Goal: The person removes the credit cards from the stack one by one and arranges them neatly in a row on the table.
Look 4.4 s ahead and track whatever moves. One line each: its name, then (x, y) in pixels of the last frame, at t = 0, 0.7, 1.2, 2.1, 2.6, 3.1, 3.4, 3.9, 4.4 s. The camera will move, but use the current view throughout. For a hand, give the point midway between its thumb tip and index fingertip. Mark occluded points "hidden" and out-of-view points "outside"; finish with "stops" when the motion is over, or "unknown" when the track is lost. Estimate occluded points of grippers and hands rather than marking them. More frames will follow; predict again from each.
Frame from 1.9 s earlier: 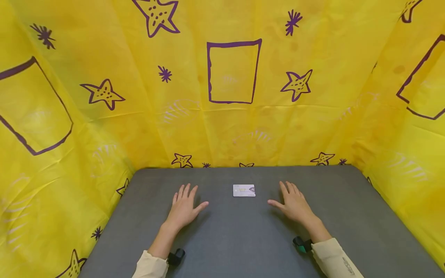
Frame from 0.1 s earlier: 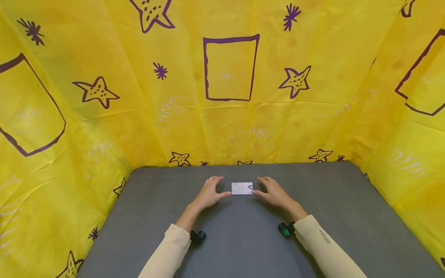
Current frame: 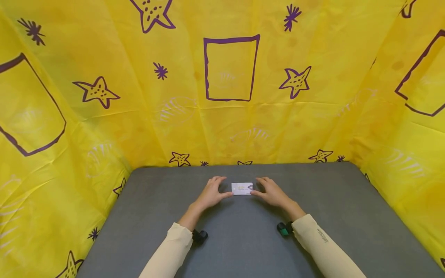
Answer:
left hand: (227, 186) (237, 188) (236, 189) (236, 190) (236, 189) (235, 188) (234, 188) (231, 191) (227, 194)
right hand: (252, 187) (246, 188) (245, 189) (246, 191) (246, 190) (246, 190) (246, 190) (243, 193) (240, 195)

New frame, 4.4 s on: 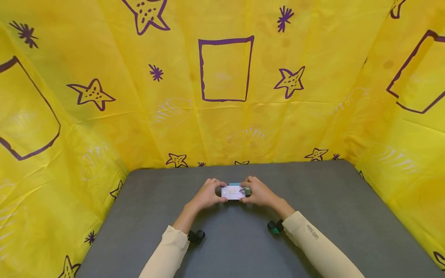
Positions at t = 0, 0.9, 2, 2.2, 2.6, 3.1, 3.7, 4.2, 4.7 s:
white credit card: (234, 192) (218, 197) (188, 208) (183, 211) (173, 218) (170, 221) stops
left hand: (225, 195) (207, 200) (176, 214) (171, 216) (161, 223) (157, 226) stops
right hand: (238, 195) (222, 200) (191, 212) (186, 215) (175, 223) (171, 226) stops

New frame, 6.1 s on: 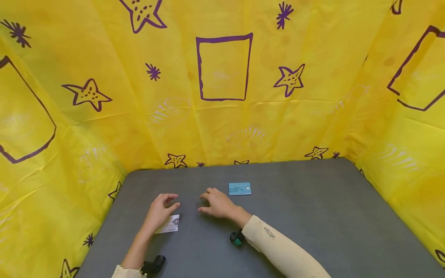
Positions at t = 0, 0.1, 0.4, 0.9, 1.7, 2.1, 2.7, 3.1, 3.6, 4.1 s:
left hand: (174, 203) (176, 202) (186, 196) (203, 193) (228, 190) stops
right hand: (196, 207) (199, 206) (211, 202) (226, 193) (239, 189) stops

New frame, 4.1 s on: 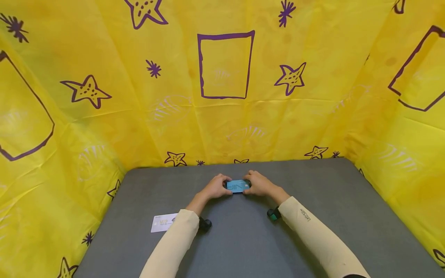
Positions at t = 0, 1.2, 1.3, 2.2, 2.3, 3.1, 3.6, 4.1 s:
light blue credit card: (238, 186) (233, 186) (232, 186) (227, 188) (226, 188) (216, 195) (210, 199) (205, 201)
left hand: (230, 188) (224, 188) (223, 188) (217, 191) (216, 191) (206, 199) (200, 204) (194, 206)
right hand: (240, 188) (236, 188) (235, 188) (230, 190) (229, 190) (219, 197) (212, 202) (207, 204)

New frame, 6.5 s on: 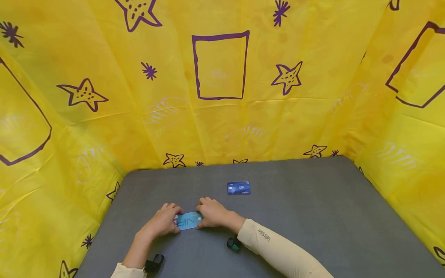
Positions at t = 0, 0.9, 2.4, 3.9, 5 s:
left hand: (178, 226) (186, 219) (208, 196) (230, 189) (230, 188)
right hand: (193, 223) (196, 218) (222, 194) (242, 189) (242, 188)

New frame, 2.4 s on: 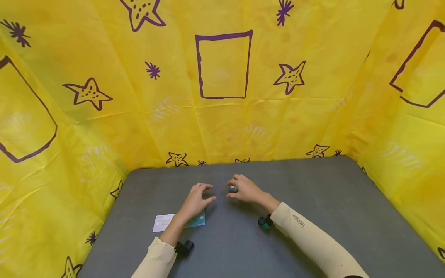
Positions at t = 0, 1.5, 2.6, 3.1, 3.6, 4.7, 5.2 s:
left hand: (211, 195) (233, 188) (233, 187) (232, 188) (231, 188) (225, 194) (221, 198)
right hand: (224, 193) (244, 188) (244, 188) (244, 187) (243, 187) (239, 194) (235, 196)

